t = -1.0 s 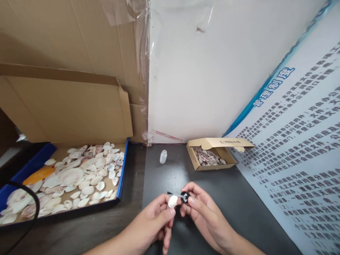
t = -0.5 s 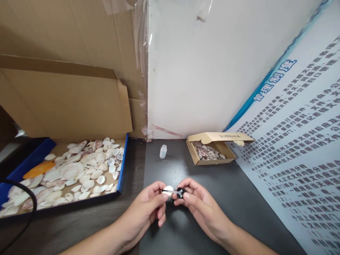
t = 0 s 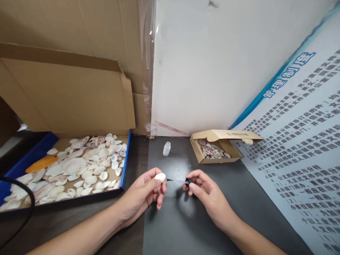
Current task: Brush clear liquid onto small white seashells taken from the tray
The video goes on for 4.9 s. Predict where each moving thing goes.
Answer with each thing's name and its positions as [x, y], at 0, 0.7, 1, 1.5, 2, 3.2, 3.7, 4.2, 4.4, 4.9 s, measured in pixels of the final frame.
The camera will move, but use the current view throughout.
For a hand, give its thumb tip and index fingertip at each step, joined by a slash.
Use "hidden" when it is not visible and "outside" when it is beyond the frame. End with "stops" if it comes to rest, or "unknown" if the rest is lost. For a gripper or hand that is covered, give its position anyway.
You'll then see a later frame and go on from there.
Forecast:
small white seashell: [160, 178] [165, 179] [166, 180] [168, 182] [166, 183] [168, 185] stops
black bottle cap with applicator brush: [185, 182] [190, 179] [192, 180] [190, 180] [189, 184] [190, 183] [191, 185] [190, 187] [192, 183] [191, 181]
left hand: [167, 178]/[162, 184] [171, 183]/[167, 186] [172, 186]/[168, 188] [173, 186]/[169, 189] [173, 187]/[167, 187] [172, 188]/[166, 190] [172, 187]/[167, 191] stops
right hand: [189, 183]/[187, 181] [190, 182]/[191, 179] [191, 184]/[192, 180] [191, 184]/[189, 178] [189, 187]/[186, 181] [191, 188]/[187, 182] [192, 188]/[187, 182] [192, 190]/[186, 185] [193, 187]/[187, 183] [193, 188]/[186, 184]

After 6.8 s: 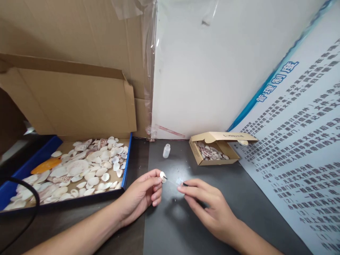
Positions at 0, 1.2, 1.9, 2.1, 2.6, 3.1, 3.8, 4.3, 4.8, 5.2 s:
black bottle cap with applicator brush: [181, 186] [184, 192] [185, 192] [191, 183] [184, 182] [182, 188] [186, 186] [183, 190] [184, 189] [183, 192]
left hand: [164, 178]/[161, 181] [166, 179]/[163, 182] [165, 177]/[163, 182] [167, 179]/[164, 183] [164, 177]/[164, 180] [164, 178]/[165, 180] [165, 182]/[164, 184] [165, 184]/[162, 185] stops
right hand: [188, 196]/[176, 191] [187, 201]/[180, 195] [190, 195]/[182, 190] [193, 190]/[187, 185] [186, 188]/[181, 185] [187, 189]/[181, 186] [188, 190]/[182, 187] [186, 194]/[178, 188] [185, 196]/[180, 193] [186, 195]/[180, 192]

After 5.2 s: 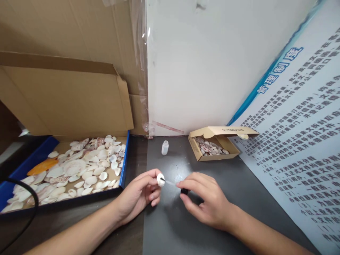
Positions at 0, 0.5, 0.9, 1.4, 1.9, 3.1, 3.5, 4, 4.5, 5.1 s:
small white seashell: [160, 179] [160, 179] [161, 179] [162, 179] [163, 182] [165, 186] [167, 188] [168, 187] [169, 188] [169, 190]
black bottle cap with applicator brush: [181, 188] [185, 185] [184, 189] [183, 185] [187, 180] [186, 182] stops
left hand: [161, 182]/[159, 183] [161, 182]/[159, 183] [160, 181]/[160, 182] [162, 183]/[161, 183] [164, 184]/[161, 185] [166, 192]/[162, 192] [171, 191]/[165, 194] [171, 190]/[166, 193] [172, 191]/[167, 195] [174, 190]/[167, 197]
right hand: [184, 192]/[178, 189] [186, 191]/[182, 191] [186, 191]/[181, 191] [185, 188]/[180, 187] [187, 185]/[183, 184] [190, 188]/[184, 180] [190, 188]/[187, 181] stops

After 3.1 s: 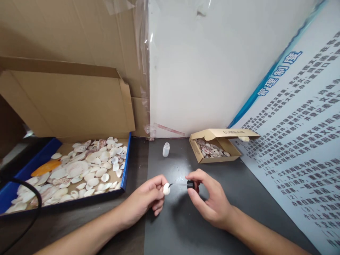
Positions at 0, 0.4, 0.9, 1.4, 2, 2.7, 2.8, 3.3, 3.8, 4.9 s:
left hand: [168, 194]/[164, 194] [173, 194]/[166, 196] [173, 192]/[168, 195] [174, 193]/[169, 198] [175, 193]/[169, 200] [175, 194]/[169, 200] [175, 193]/[168, 200] [169, 185]/[165, 187] [170, 187]/[166, 187] [168, 189]/[165, 190]

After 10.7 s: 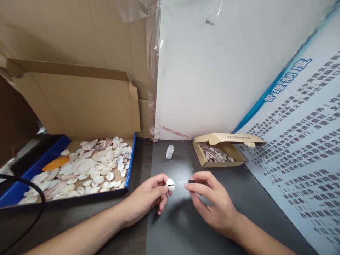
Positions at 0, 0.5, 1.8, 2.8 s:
black bottle cap with applicator brush: [188, 183] [190, 182] [188, 186] [187, 193]

